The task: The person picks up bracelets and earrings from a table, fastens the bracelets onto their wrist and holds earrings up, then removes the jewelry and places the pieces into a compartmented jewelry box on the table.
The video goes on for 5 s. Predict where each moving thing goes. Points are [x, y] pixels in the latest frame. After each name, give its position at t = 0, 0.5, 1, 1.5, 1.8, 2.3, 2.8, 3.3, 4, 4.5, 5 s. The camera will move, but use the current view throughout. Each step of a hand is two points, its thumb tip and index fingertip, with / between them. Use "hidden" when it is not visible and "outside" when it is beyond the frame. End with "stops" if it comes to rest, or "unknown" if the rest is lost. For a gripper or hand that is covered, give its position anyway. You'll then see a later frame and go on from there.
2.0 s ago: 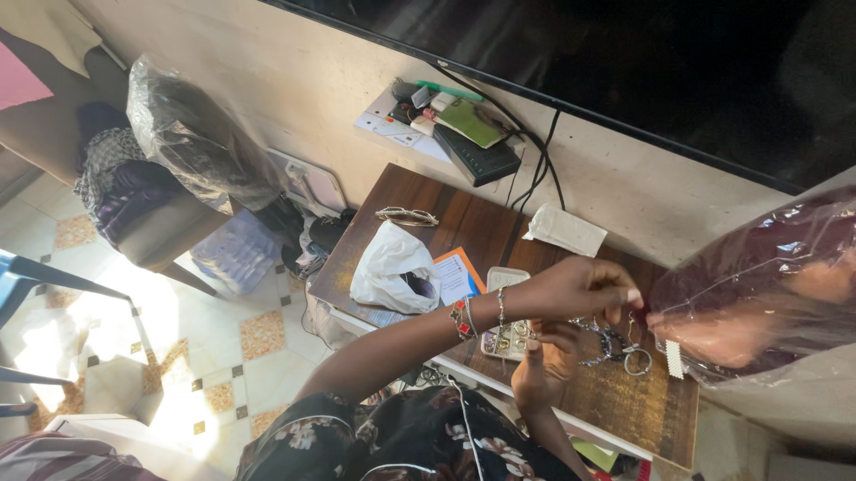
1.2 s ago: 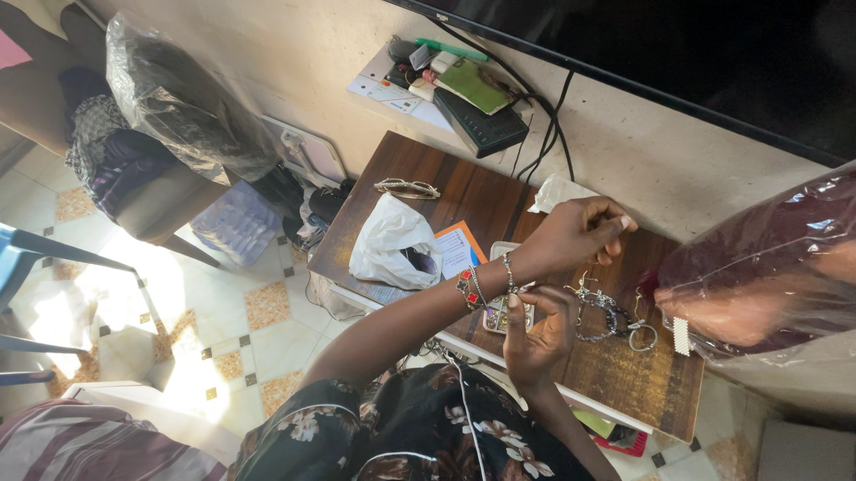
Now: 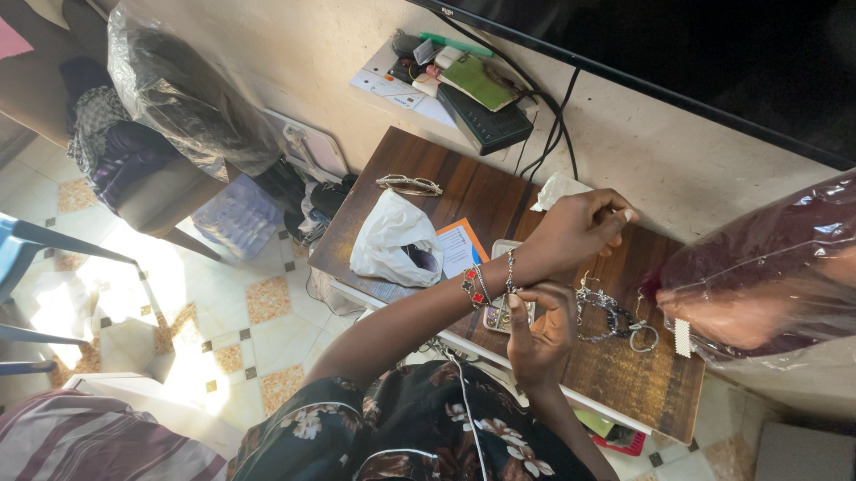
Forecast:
left hand: [631, 218]/[628, 218] [621, 210]/[619, 206] [621, 213]/[619, 209] [628, 217]/[626, 211] [627, 211]/[626, 203] [624, 214]/[621, 206] [621, 212]/[616, 203] [622, 211]/[619, 208] [606, 246]/[585, 261] [592, 250]/[573, 261] [593, 254]/[574, 268]
right hand: [512, 298]/[520, 295] [510, 296]/[520, 294] [507, 297]/[519, 293] [518, 301]/[528, 299] [520, 299]/[527, 299] [511, 303]/[524, 300] [512, 303]/[523, 297] [527, 307]/[536, 304] [526, 289]/[538, 283] [528, 290]/[535, 280] [530, 300]/[531, 283]

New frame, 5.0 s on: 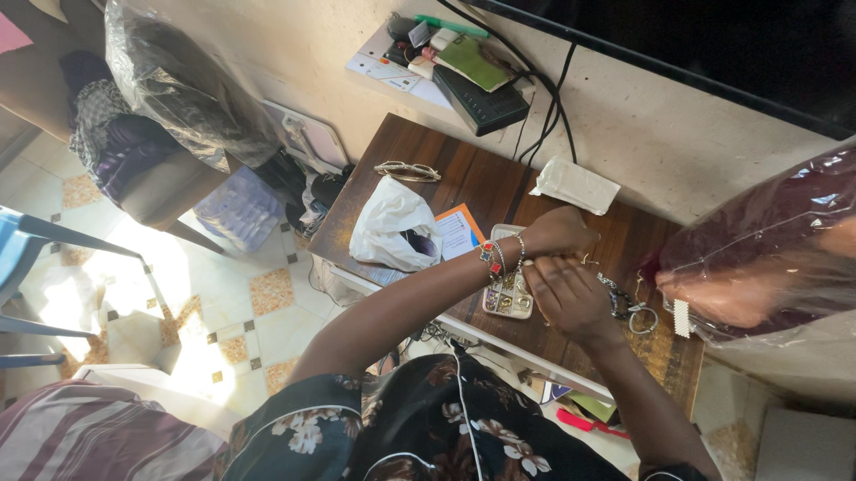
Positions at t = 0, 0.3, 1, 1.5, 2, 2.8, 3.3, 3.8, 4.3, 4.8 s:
left hand: [593, 236]/[573, 251] [602, 238]/[585, 257] [526, 210]/[536, 213] [506, 218]/[515, 218] [504, 212]/[515, 214] outside/[586, 460] [563, 269]/[574, 261] [492, 306]/[493, 303] [515, 316]/[517, 311] [550, 307]/[550, 295]
right hand: [528, 281]/[529, 264] [526, 290]/[534, 276] [460, 299]/[467, 293] [456, 299]/[462, 294] [450, 331]/[455, 327] [506, 311]/[507, 301] [552, 305]/[555, 296] [578, 308]/[580, 302] [565, 307]/[566, 299] [582, 295]/[578, 290]

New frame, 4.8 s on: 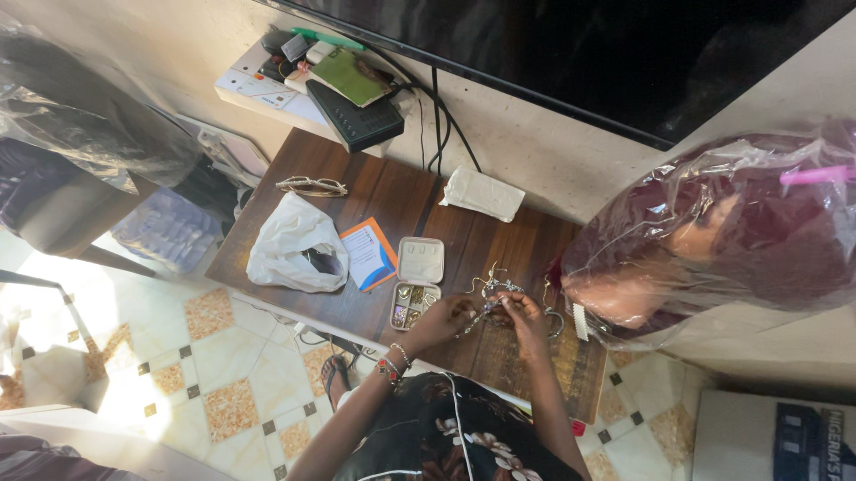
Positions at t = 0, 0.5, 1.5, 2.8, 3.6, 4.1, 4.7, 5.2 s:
thin metal link bracelet: [475, 319] [474, 319] [459, 332] [472, 310] [471, 296] [417, 289] [378, 286] [350, 261]
left hand: [472, 315]/[474, 302] [478, 312]/[475, 309] [453, 295]/[461, 297] [466, 306]/[462, 302] [459, 284]/[460, 289] [409, 263]/[413, 262] [369, 256]/[377, 250] [358, 249]/[371, 235]
right hand: [504, 300]/[501, 295] [499, 299]/[495, 293] [493, 305]/[490, 292] [525, 311]/[524, 310] [501, 302]/[498, 290] [442, 300]/[438, 294] [420, 289]/[415, 293] [455, 277]/[451, 277]

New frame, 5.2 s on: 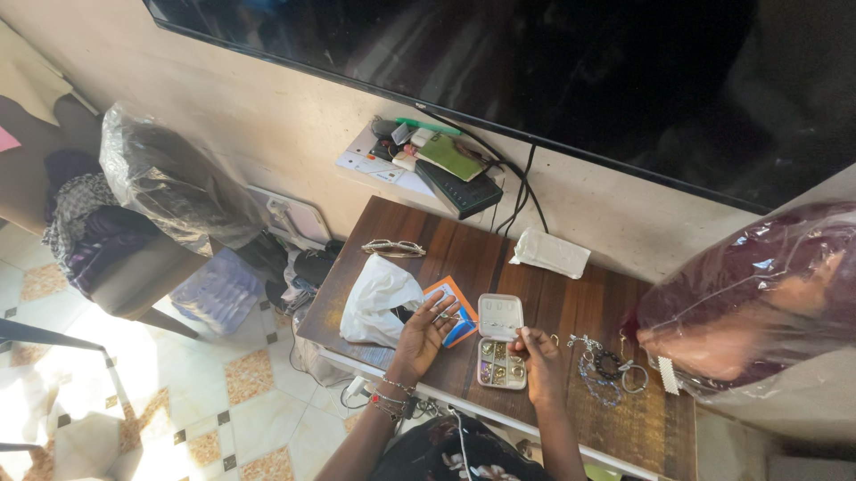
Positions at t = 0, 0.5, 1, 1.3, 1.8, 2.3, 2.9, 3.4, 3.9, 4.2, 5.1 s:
thin metal link bracelet: [448, 317] [436, 320] [479, 335] [478, 346] stops
left hand: [433, 307]/[441, 292] [421, 309]/[433, 296] [465, 326]/[474, 322] [471, 332]/[479, 327] [473, 334]/[472, 331] [470, 332]/[471, 337] [475, 333]/[474, 334] [474, 337]/[474, 341] stops
right hand: [526, 333]/[520, 333] [553, 328]/[547, 330] [490, 331]/[491, 326] [488, 332]/[484, 325] [483, 337]/[481, 327] [477, 343]/[478, 340] [483, 343]/[480, 336] [477, 350]/[480, 336] [479, 347]/[479, 341] [483, 350]/[484, 344] [481, 353]/[481, 344]

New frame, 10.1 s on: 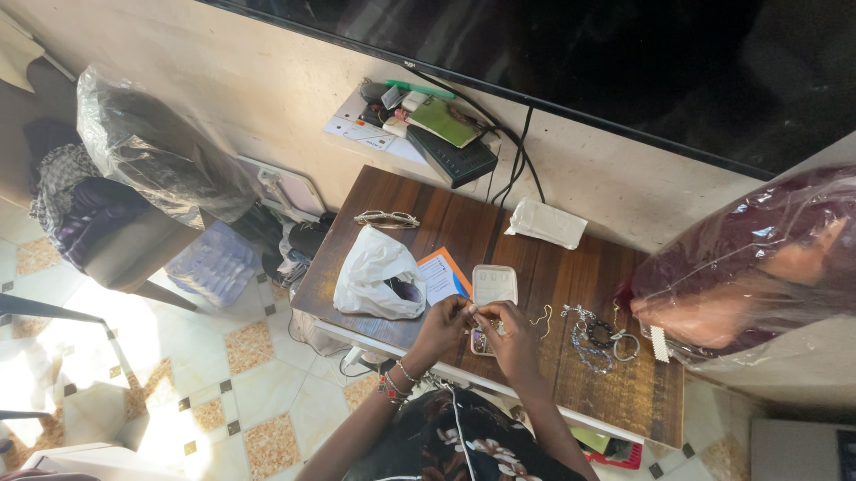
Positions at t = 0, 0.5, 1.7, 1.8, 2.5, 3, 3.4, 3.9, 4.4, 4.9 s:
thin metal link bracelet: [472, 317] [470, 318] [476, 311] [464, 337] [475, 329] [476, 334] [478, 336] [481, 337] [487, 336] [481, 332]
thin gold chain bracelet: [543, 319] [543, 319] [543, 319] [541, 317] [530, 308] [492, 342] [490, 344] [492, 344] stops
silver charm bracelet: [576, 311] [576, 311] [576, 311] [576, 311] [576, 311] [576, 311] [569, 309] [568, 299] [501, 338] [489, 328]
pale blue beaded bracelet: [593, 355] [593, 355] [593, 355] [593, 355] [593, 355] [593, 355] [593, 355] [593, 355] [593, 355] [570, 335]
left hand: [475, 307]/[476, 312] [473, 309]/[473, 313] [474, 307]/[487, 322] [474, 311]/[483, 321] [468, 301]/[492, 309] [473, 307]/[485, 309] [479, 309]/[488, 315] [481, 311]/[494, 314] [486, 311]/[501, 310] [477, 305]/[493, 309]
right hand: [476, 319]/[481, 312] [475, 325]/[478, 313] [488, 302]/[488, 296] [520, 304]/[521, 299] [528, 300]/[533, 296] [494, 360]/[489, 354] [571, 306]/[571, 296] [578, 281]/[579, 280] [501, 329]/[498, 317] [564, 345]/[570, 349]

